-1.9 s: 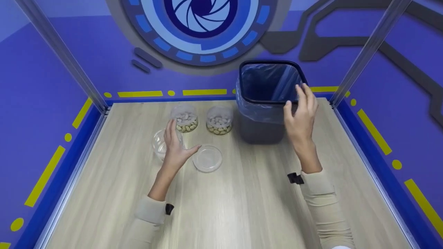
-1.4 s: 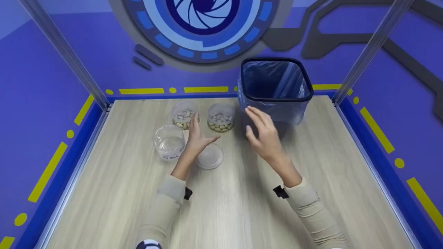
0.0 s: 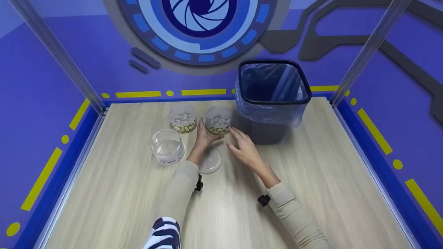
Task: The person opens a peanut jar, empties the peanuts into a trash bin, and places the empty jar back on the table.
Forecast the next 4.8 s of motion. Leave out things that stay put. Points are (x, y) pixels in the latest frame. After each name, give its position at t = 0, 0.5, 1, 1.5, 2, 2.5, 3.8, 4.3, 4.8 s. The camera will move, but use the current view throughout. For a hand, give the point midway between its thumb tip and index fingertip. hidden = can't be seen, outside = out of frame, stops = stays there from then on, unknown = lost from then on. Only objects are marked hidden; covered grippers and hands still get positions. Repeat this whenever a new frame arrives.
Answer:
clear plastic jar: (218, 122) (219, 121) (218, 121) (217, 121) (214, 115) (210, 115) (217, 137) (219, 137) (219, 141)
clear round lid: (218, 116) (219, 116) (218, 115) (217, 115) (214, 111) (210, 111) (227, 136) (230, 137) (228, 141)
bunch of peanuts: (218, 126) (219, 123) (218, 122) (217, 121) (214, 117) (209, 117) (213, 138) (218, 139) (218, 141)
left hand: (214, 129) (215, 125) (217, 125) (217, 124) (213, 120) (211, 121) (221, 144) (225, 146) (225, 148)

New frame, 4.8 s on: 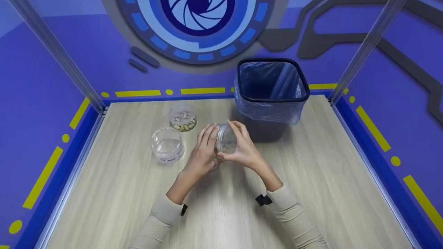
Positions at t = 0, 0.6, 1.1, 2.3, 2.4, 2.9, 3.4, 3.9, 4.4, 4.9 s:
clear plastic jar: (219, 138) (221, 140) (224, 139) (226, 146) (226, 147) (224, 145) (224, 149) (222, 146) stops
clear round lid: (227, 138) (230, 140) (234, 140) (235, 147) (236, 149) (233, 146) (234, 150) (246, 148) (262, 147) (275, 151)
bunch of peanuts: (218, 138) (219, 141) (223, 140) (223, 151) (224, 152) (223, 150) (222, 152) (224, 151) stops
right hand: (226, 140) (227, 141) (232, 143) (233, 150) (233, 153) (233, 141) (231, 154) (246, 148) (263, 148) (276, 153)

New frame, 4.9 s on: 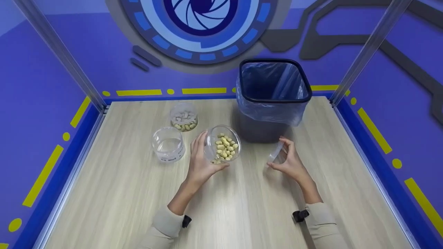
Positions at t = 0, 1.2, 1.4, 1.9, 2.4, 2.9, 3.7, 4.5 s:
clear plastic jar: (221, 144) (205, 146) (204, 146) (203, 144) (197, 146) (201, 145) (202, 145) (206, 139)
clear round lid: (276, 152) (232, 139) (227, 136) (223, 132) (219, 116) (218, 115) (225, 126) (228, 127)
bunch of peanuts: (226, 147) (210, 148) (208, 147) (207, 146) (201, 147) (205, 146) (206, 146) (211, 141)
left hand: (221, 151) (206, 152) (203, 152) (203, 151) (196, 151) (200, 151) (202, 151) (205, 146)
right hand: (277, 154) (239, 144) (234, 140) (228, 134) (231, 130) (224, 131) (232, 142) (239, 139)

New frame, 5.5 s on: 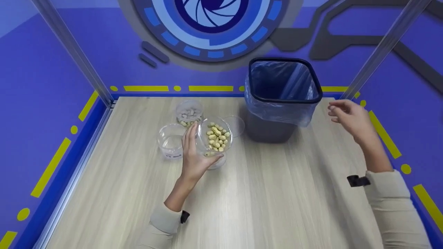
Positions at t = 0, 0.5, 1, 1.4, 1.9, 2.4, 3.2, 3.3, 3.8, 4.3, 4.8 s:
clear plastic jar: (215, 137) (216, 136) (220, 136) (223, 138) (226, 130) (229, 99) (254, 64) (256, 62) (260, 63) (263, 66) (264, 65)
bunch of peanuts: (219, 138) (220, 138) (224, 139) (227, 139) (230, 132) (234, 102) (253, 69) (254, 67) (259, 69) (263, 76) (263, 75)
right hand: (331, 107) (324, 96) (316, 95) stops

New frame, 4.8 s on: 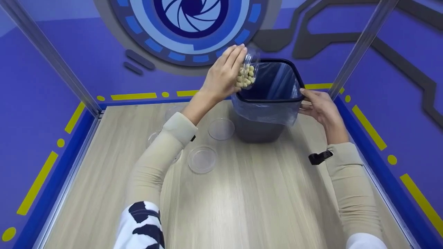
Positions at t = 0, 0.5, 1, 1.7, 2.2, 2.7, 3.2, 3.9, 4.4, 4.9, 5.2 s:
left hand: (245, 71) (245, 69) (245, 70) (246, 67) (247, 69) (246, 66) (242, 64) (244, 64) (244, 59) stops

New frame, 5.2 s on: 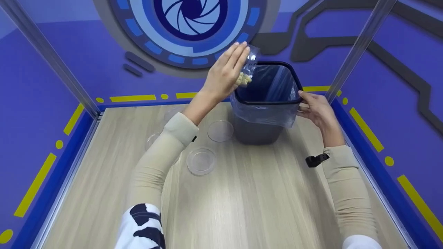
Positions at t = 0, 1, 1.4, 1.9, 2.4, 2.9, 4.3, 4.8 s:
clear plastic jar: (246, 65) (249, 67) (247, 68) (246, 67) (251, 70) (254, 72) (213, 95) (206, 117)
left hand: (242, 63) (250, 65) (245, 64) (247, 64) (252, 69) (255, 77) (213, 101) (207, 122)

